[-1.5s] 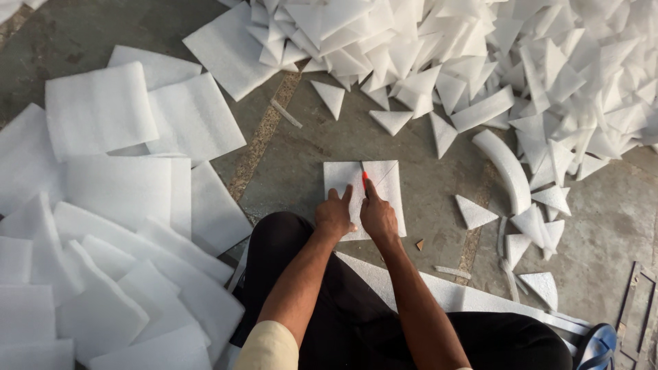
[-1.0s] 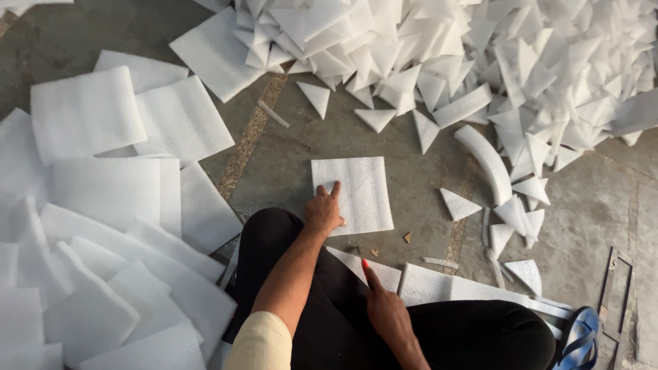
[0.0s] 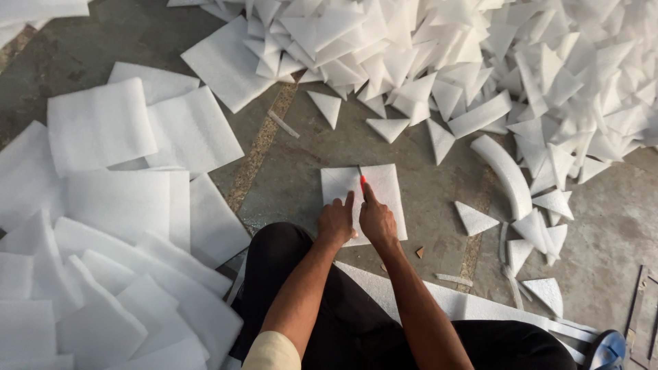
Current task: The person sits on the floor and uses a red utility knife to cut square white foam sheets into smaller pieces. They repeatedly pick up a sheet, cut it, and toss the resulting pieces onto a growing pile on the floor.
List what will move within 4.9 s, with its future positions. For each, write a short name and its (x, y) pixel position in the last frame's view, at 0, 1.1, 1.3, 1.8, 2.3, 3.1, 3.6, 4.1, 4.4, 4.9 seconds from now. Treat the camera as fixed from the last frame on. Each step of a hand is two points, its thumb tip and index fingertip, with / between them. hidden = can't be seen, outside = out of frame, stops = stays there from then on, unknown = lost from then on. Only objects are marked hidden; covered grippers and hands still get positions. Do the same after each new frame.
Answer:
red utility knife: (363, 182) (406, 232) (421, 228) (392, 232) (389, 245) (391, 240) (412, 236) (425, 234) (402, 236) (397, 240)
square white foam sheet: (363, 205) (372, 228) (370, 233) (372, 233) (367, 244) (379, 251) (398, 271) outside hidden hidden
square white foam sheet: (230, 65) (230, 65) (230, 65) (230, 65) (230, 65) (230, 65) (230, 65) (230, 65) (230, 65) (218, 52)
left hand: (357, 236)/(350, 190) (345, 212)/(330, 194) (347, 219)/(338, 205) (379, 233)/(375, 216) (358, 223)/(356, 207) (378, 256)/(376, 233) (394, 266)/(387, 230) (375, 30)/outside (283, 72)/(255, 21) (238, 104)/(214, 77)
right hand: (365, 204)/(368, 181) (401, 249)/(405, 242) (403, 242)/(400, 239) (383, 246)/(379, 236) (375, 261)/(379, 252) (382, 261)/(394, 249) (410, 245)/(413, 243) (421, 248)/(411, 245) (398, 243)/(392, 241) (386, 239)/(386, 238)

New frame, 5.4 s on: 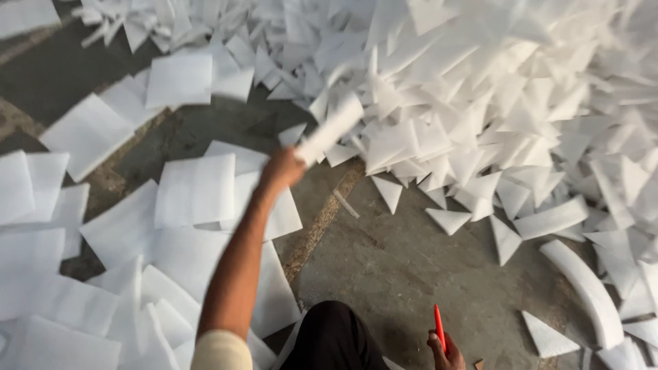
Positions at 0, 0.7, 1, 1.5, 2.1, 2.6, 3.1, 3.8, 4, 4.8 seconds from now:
red utility knife: (439, 327) (448, 334) (418, 309) (401, 255) outside (423, 349) (410, 256) outside (421, 347) (412, 284)
square white foam sheet: (329, 131) (403, 297) (404, 296) (403, 292) (407, 294) stops
left hand: (303, 165)/(300, 155) (384, 325)/(383, 281) (385, 322)/(390, 274) (384, 305)/(390, 272) (387, 320)/(393, 274) (393, 321)/(395, 276) (396, 323)/(393, 275) (398, 321)/(393, 277) (400, 318)/(391, 279) (399, 322)/(392, 274)
right hand: (429, 324)/(429, 321) (440, 350)/(456, 332) (418, 337)/(425, 308) (402, 280)/(406, 254) outside outside/(432, 347) (411, 277)/(414, 255) outside outside/(431, 349) (416, 309)/(417, 289)

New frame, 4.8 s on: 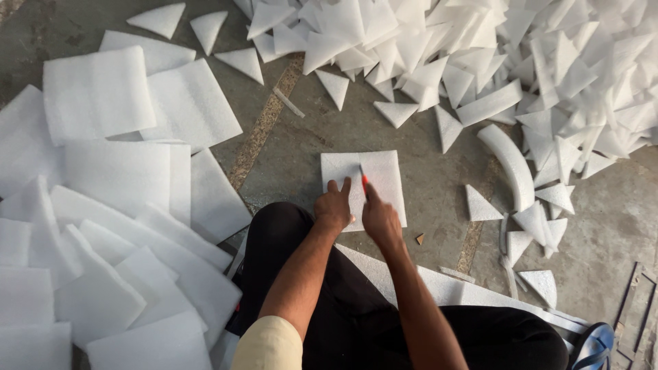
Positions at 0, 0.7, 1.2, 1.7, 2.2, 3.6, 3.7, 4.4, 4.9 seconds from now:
red utility knife: (365, 183) (375, 242) (363, 173) (365, 206) (408, 224) (390, 226) (383, 235) (388, 227) (426, 218)
square white foam sheet: (363, 191) (362, 185) (360, 190) (358, 189) (372, 210) (366, 232) (352, 207) (374, 241) (365, 216)
left hand: (353, 220)/(345, 176) (352, 206)/(348, 192) (351, 216)/(347, 177) (349, 212)/(347, 175) (349, 219)/(358, 198) (361, 210)/(358, 196) (343, 199)/(343, 190) (376, 247)/(372, 225) (361, 215)/(361, 203)
right hand: (369, 206)/(370, 188) (379, 270)/(384, 243) (366, 197)/(369, 175) (371, 228)/(371, 207) (405, 243)/(409, 237) (372, 243)/(375, 236) (369, 251)/(377, 243) (378, 251)/(389, 235) (409, 228)/(414, 233)

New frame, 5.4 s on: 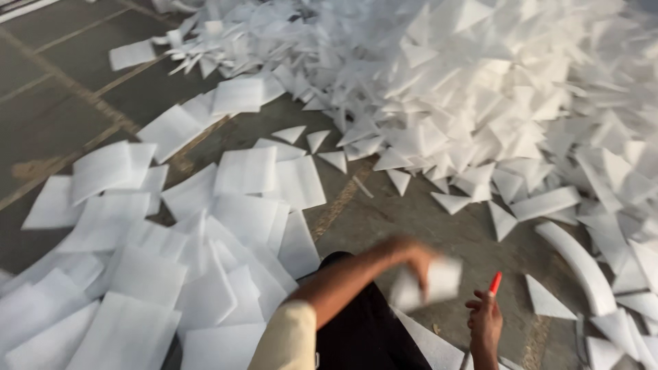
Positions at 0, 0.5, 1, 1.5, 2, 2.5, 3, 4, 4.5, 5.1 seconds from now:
red utility knife: (495, 285) (476, 279) (465, 282) (506, 292) (550, 304) (463, 288) (417, 247) (422, 302) (429, 317) (419, 248)
square white foam sheet: (275, 261) (281, 252) (288, 243) (450, 270) (439, 269) (410, 260) (410, 252) (412, 252) stops
left hand: (434, 266)/(452, 237) (337, 224)/(336, 194) (295, 215)/(296, 209) (414, 231)/(412, 226) (404, 251)/(403, 252) (392, 275)/(402, 249) (399, 278)/(400, 242) (403, 282)/(403, 241) (396, 262)/(395, 259) (407, 281)/(404, 244)
right hand: (488, 290)/(473, 291) (468, 285)/(457, 288) (450, 291)/(452, 286) (495, 291)/(491, 288) (528, 297)/(522, 297) (454, 302)/(466, 290) (416, 268)/(423, 246) (426, 329)/(428, 303) (433, 348)/(432, 315) (420, 268)/(426, 248)

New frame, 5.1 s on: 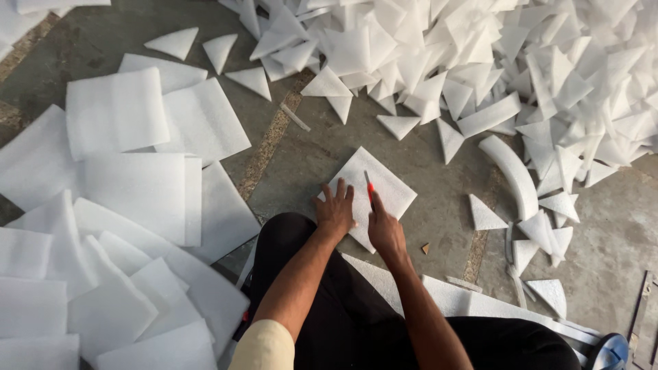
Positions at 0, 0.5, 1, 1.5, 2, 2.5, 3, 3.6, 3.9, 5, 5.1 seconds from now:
red utility knife: (370, 191) (363, 161) (378, 281) (373, 204) (368, 179) (378, 275) (376, 219) (370, 178) (376, 245) (407, 225) (399, 224)
square white foam sheet: (366, 199) (365, 200) (367, 201) (368, 201) (368, 200) (367, 195) (367, 197) (368, 197) (367, 196) (384, 226) (384, 229)
left hand: (356, 226)/(351, 185) (354, 226)/(349, 185) (356, 226)/(351, 187) (358, 226)/(353, 186) (358, 225)/(352, 186) (357, 213)/(350, 193) (351, 217)/(356, 188) (351, 220)/(355, 186) (350, 216)/(355, 183) (388, 228)/(378, 213) (393, 232)/(381, 216)
right hand: (372, 215)/(377, 190) (366, 181)/(367, 161) (383, 304)/(383, 273) (376, 227)/(381, 204) (369, 201)/(373, 180) (384, 303)/(386, 272) (379, 244)/(384, 220) (371, 201)/(374, 180) (380, 266)/(380, 242) (393, 236)/(389, 231) (391, 239)/(386, 229)

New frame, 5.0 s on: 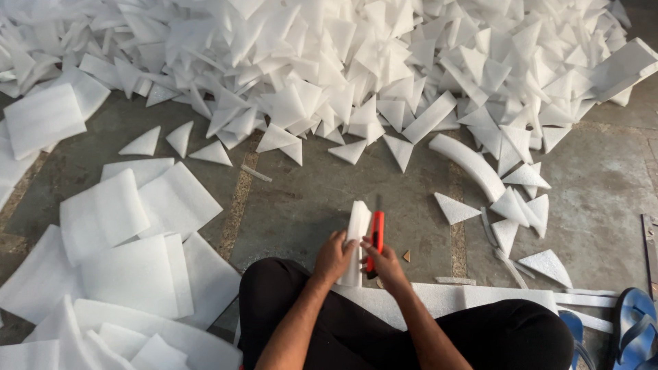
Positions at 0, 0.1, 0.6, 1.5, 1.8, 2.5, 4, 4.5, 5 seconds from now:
red utility knife: (377, 234) (370, 236) (372, 238) (364, 260) (365, 250) (393, 222) hidden hidden hidden
square white foam sheet: (356, 242) (355, 244) (350, 251) (356, 283) (353, 267) (372, 284) hidden hidden hidden
square white foam sheet: (130, 276) (130, 276) (130, 276) (130, 276) (130, 276) (130, 276) (44, 254) (299, 211) (356, 192)
left hand: (355, 242)/(346, 231) (360, 244)/(349, 233) (338, 240)/(340, 232) (354, 293)/(353, 266) (352, 274)/(341, 257) (373, 291)/(375, 252) (70, 256)/(35, 242) (285, 222)/(278, 193) (341, 221)/(343, 214)
right hand: (367, 248)/(365, 245) (365, 251)/(361, 243) (359, 256)/(360, 254) (359, 286)/(363, 263) (360, 271)/(371, 261) (398, 233)/(389, 232) unknown

